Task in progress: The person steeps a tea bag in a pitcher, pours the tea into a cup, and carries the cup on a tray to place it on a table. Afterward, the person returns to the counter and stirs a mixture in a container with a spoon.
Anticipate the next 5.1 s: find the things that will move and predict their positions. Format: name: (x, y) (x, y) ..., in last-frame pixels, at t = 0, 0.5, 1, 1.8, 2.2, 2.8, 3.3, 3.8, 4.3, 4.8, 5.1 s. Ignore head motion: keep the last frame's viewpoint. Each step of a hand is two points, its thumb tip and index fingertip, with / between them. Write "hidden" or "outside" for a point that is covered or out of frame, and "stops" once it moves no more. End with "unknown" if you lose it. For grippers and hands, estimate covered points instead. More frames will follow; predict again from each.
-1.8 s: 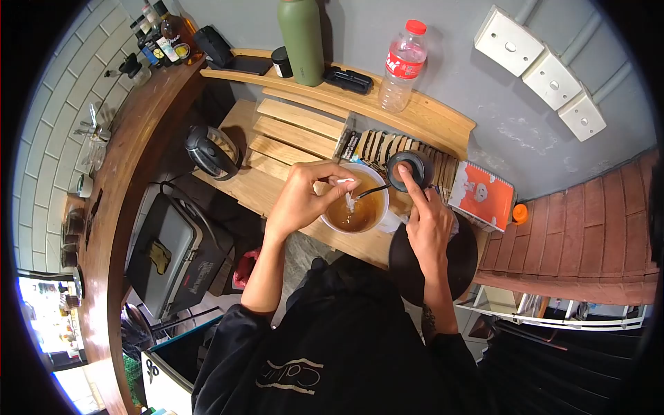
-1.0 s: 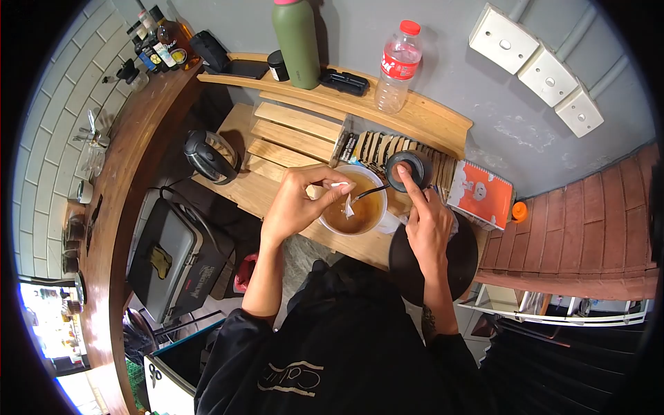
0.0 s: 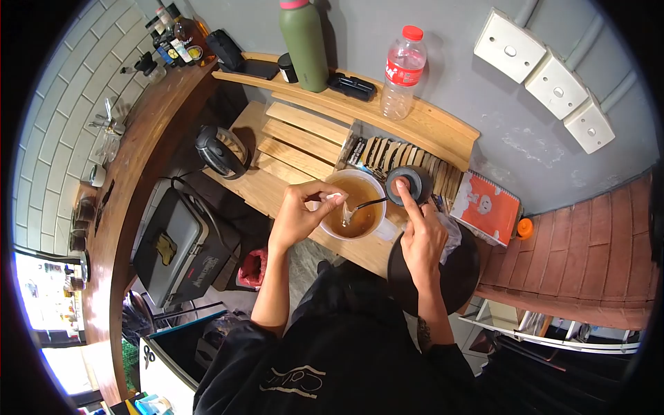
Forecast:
black gooseneck kettle: (409, 185) (397, 185) (396, 187) (403, 192) (400, 192) (399, 196) (401, 196) (400, 199) stops
tea bag with string and tag: (345, 215) (327, 207) (335, 204) (341, 210) (337, 207) (339, 206) (338, 207) (337, 215) stops
left hand: (343, 198)/(342, 191) (340, 193)/(340, 184) (340, 193)/(341, 187) (341, 207)/(344, 200) (333, 204)/(336, 197) (333, 203)/(336, 197) (328, 201)/(331, 194) (332, 205)/(335, 199) stops
right hand: (417, 222)/(402, 186) (405, 221)/(387, 188) (403, 221)/(384, 189) (407, 225)/(389, 197) (406, 224)/(386, 194) (403, 228)/(387, 199) (406, 229)/(388, 199) (405, 232)/(387, 201) (402, 230)/(380, 201) (403, 230)/(382, 202) (402, 233)/(378, 206)

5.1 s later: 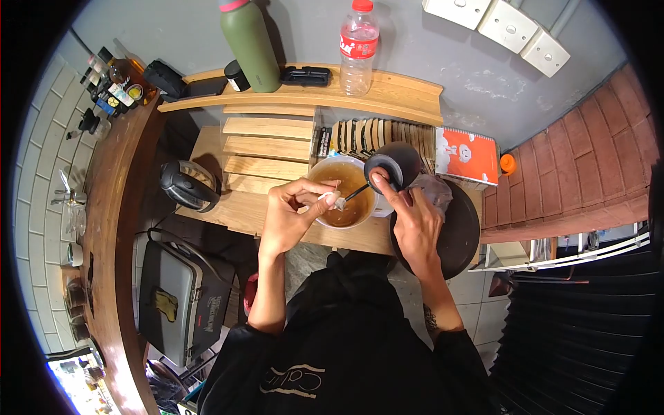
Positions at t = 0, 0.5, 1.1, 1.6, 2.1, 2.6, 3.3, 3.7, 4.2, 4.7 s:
black gooseneck kettle: (392, 168) (390, 166) (390, 166) (391, 165) (390, 165) (418, 180) (440, 232) (440, 230) (421, 224) (421, 224)
tea bag with string and tag: (339, 203) (338, 203) (338, 202) (336, 205) (336, 202) (337, 202) (334, 197) (331, 195) (323, 200) (350, 199)
left hand: (334, 198)/(334, 190) (331, 200)/(332, 191) (333, 201)/(333, 194) (335, 201)/(335, 192) (334, 200)/(335, 193) (325, 198)/(323, 193) (318, 210)/(314, 200) (339, 219)/(338, 211) (343, 246)/(333, 241) (341, 233)/(303, 189)
right hand: (408, 199)/(379, 179) (407, 196)/(379, 174) (408, 196)/(379, 174) (406, 196)/(379, 172) (407, 195)/(379, 172) (422, 206)/(426, 175) (435, 248)/(455, 230) (445, 237)/(458, 217) (347, 257)/(346, 251) (359, 143)/(359, 156)

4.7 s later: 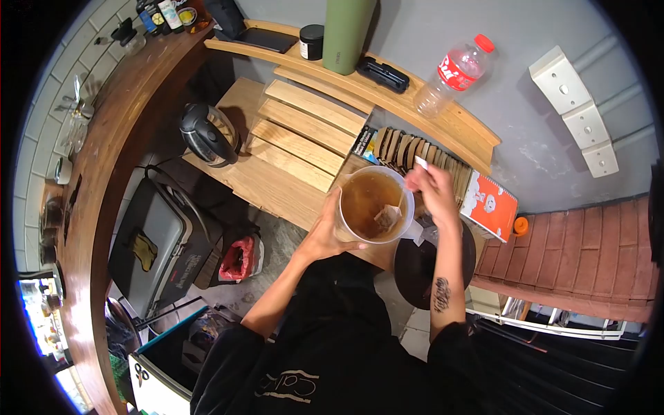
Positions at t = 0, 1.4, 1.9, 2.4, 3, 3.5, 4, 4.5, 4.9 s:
tea bag with string and tag: (387, 217) (380, 224) (388, 226) (384, 226) (396, 225) (401, 220) (389, 213) (392, 208) (393, 207)
left hand: (364, 245)/(340, 188) (369, 245)/(350, 184) (372, 246)/(355, 183) (369, 246)/(349, 183) stops
right hand: (417, 167)/(411, 178) (414, 204)/(406, 212) (410, 216)/(403, 221) (404, 220)/(397, 226) (425, 214)/(417, 221) (421, 214)/(411, 220) (418, 212)/(409, 216) (429, 214)/(418, 218) (424, 220)/(417, 215)

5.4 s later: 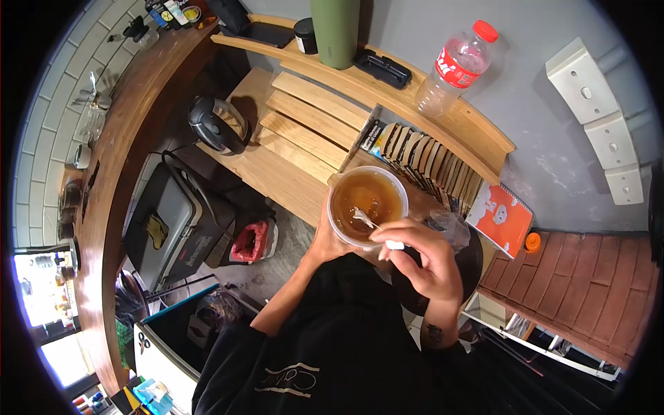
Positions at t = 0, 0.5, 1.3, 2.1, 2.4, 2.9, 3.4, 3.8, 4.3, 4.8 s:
tea bag with string and tag: (362, 216) (358, 222) (356, 218) (353, 229) (363, 234) (353, 233) stops
left hand: (375, 247)/(347, 179) (368, 242)/(340, 184) stops
right hand: (389, 252)/(380, 239) (383, 235)/(373, 221) (385, 220)/(373, 213) (395, 229)/(383, 218) (404, 243)/(387, 230) (398, 229)/(380, 225) (392, 228)/(375, 226) stops

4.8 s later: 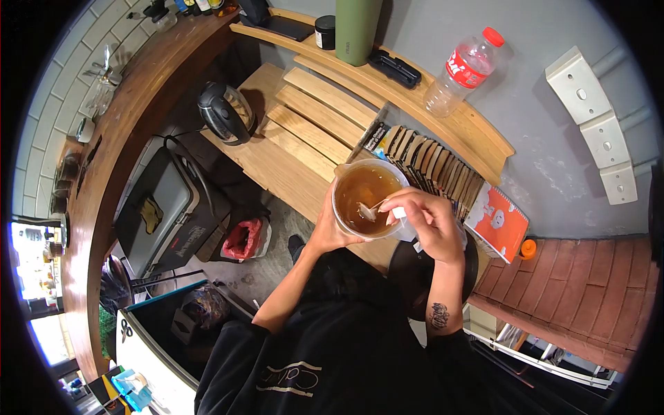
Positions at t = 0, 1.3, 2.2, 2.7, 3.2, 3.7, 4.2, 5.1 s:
tea bag with string and tag: (367, 213) (369, 216) (376, 218) (388, 211) (394, 210) (377, 216) (383, 214) (365, 214)
right hand: (405, 204)/(387, 210) (409, 203)/(391, 210) (423, 191)/(399, 200) (436, 194)/(409, 205) (424, 192)/(403, 202) (400, 196)/(386, 206) (398, 198)/(386, 210) (398, 204)/(388, 215)

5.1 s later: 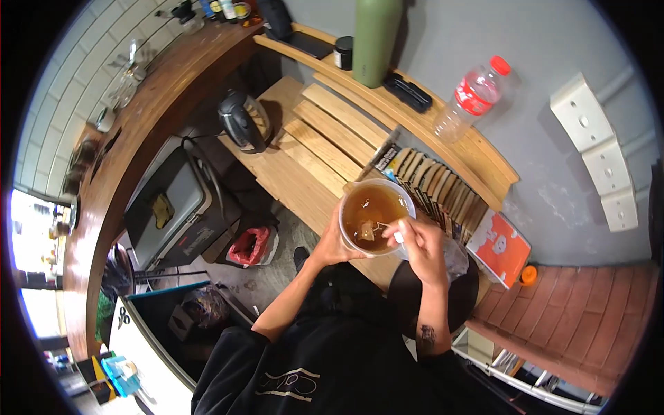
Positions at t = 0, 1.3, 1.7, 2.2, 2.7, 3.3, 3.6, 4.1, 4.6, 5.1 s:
tea bag with string and tag: (367, 230) hidden hidden hidden hidden hidden (385, 236) stops
dark mug with cream interior: hidden outside outside outside outside (186, 359) (255, 323) (299, 225) (320, 207) (319, 203)
left hand: (372, 258)/(351, 194) (193, 412)/(190, 407) outside outside outside (181, 363)/(179, 359) (238, 322)/(242, 329) (282, 232)/(296, 242) (305, 212)/(310, 229) (304, 210)/(307, 227)
right hand: (400, 224)/(390, 234) (198, 406)/(199, 404) outside outside outside (199, 368)/(176, 345) (259, 337)/(253, 305) (419, 246)/(418, 235) (411, 240)/(410, 247) (415, 246)/(411, 237)

